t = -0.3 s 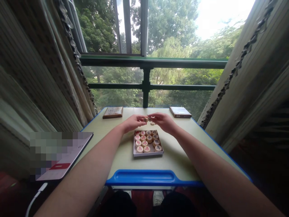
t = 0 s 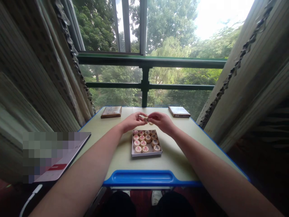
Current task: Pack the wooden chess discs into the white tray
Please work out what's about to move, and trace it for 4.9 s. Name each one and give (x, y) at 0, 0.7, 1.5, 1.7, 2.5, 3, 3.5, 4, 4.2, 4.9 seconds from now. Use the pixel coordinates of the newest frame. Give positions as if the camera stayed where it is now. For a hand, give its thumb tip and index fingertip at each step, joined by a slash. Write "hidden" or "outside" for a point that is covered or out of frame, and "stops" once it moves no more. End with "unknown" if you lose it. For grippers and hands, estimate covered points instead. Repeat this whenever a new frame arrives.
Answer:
wooden chess disc: (145, 119) (145, 117) (146, 120) (147, 121) (147, 121) (147, 122) (146, 123) (147, 124) (147, 123) (149, 142)
wooden chess disc: (148, 119) (149, 116) (148, 120) (149, 119) (148, 119) (148, 119) (147, 121) (147, 122) (148, 122) (149, 140)
left hand: (148, 123)/(148, 116) (148, 122)/(147, 118) (148, 125)/(150, 120) (147, 125)/(150, 120) (147, 119)/(148, 120) (147, 121)/(147, 122) (146, 122)/(147, 124) (147, 123)/(147, 125) (146, 116)/(146, 122) (145, 115)/(146, 119)
right hand: (148, 120)/(148, 118) (148, 120)/(150, 117) (148, 121)/(147, 119) (148, 120)/(147, 120) (150, 122)/(145, 117) (148, 125)/(145, 121) (147, 126)/(144, 122) (145, 127)/(146, 124) (147, 128)/(146, 125) (150, 145)/(149, 140)

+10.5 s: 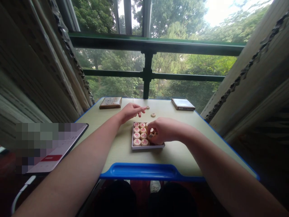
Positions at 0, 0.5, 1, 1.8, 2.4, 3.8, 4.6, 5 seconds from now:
wooden chess disc: (153, 115) (153, 115) (153, 115) (153, 114) (148, 113) (141, 108) stops
left hand: (147, 108)/(145, 113) (147, 108)/(145, 113) (147, 109)/(146, 113) (138, 113)/(143, 112) (149, 111)/(149, 111) (141, 108)/(140, 106) (144, 109)/(143, 107) (144, 108)/(143, 107)
right hand: (154, 139)/(149, 135) (153, 141)/(149, 132) (154, 140)/(150, 134) (153, 115)/(152, 113) (148, 115)/(148, 113) (147, 106)/(147, 104) (146, 108)/(141, 106) (144, 109)/(141, 106)

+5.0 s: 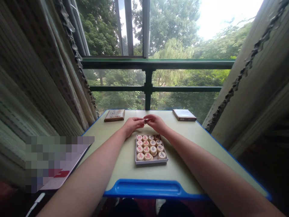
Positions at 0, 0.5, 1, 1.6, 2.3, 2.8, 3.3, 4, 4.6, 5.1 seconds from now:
wooden chess disc: (145, 122) (143, 121) (143, 119) (155, 143) (159, 159) hidden hidden hidden hidden hidden
wooden chess disc: (146, 121) (145, 120) (144, 118) (156, 139) (159, 155) hidden hidden hidden hidden hidden
left hand: (146, 121)/(145, 120) (144, 120)/(144, 119) (144, 118)/(144, 119) (157, 138)/(156, 136) (150, 165)/(153, 152) (160, 174)/(155, 162) (158, 170)/(154, 158) (148, 168)/(152, 151) (145, 166)/(150, 153) (151, 169)/(153, 156)
right hand: (146, 122)/(143, 119) (145, 122)/(143, 120) (144, 122)/(141, 119) (154, 144)/(150, 135) (159, 160)/(156, 152) (166, 155)/(165, 146) (166, 156)/(164, 148) (156, 161)/(154, 155) (155, 160)/(152, 155) (163, 152)/(161, 146)

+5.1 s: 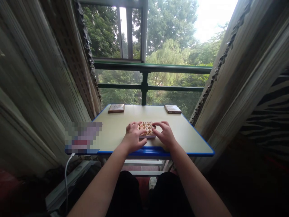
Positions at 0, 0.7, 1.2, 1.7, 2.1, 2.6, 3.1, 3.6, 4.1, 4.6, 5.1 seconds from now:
left hand: (145, 139)/(147, 132) (148, 140)/(148, 133) (151, 141)/(149, 133) (151, 142)/(150, 132) (152, 142)/(151, 134) (151, 141)/(150, 134) (145, 136)/(146, 133) stops
right hand: (153, 129)/(152, 125) (152, 132)/(151, 128) (151, 132)/(150, 128) (151, 132)/(150, 128) (151, 132)/(150, 128) (151, 132)/(150, 127) (149, 135)/(149, 131) (148, 136)/(148, 132) (147, 135)/(148, 136) (149, 135)/(149, 134) (150, 135)/(150, 134)

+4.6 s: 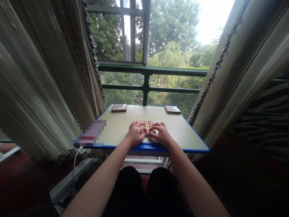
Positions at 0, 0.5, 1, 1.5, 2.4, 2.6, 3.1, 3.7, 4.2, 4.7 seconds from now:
white tray of chess discs: (146, 128) (146, 128) (146, 128) (146, 127) (144, 124) (144, 124) (141, 123) stops
left hand: (144, 133)/(147, 131) (144, 133)/(147, 131) (141, 130)/(144, 124) unknown
right hand: (149, 132)/(149, 131) (150, 132)/(150, 132) (151, 131)/(150, 131) (154, 125)/(153, 124) (152, 120)/(151, 122) (152, 119)/(150, 123) (149, 122)/(147, 121) stops

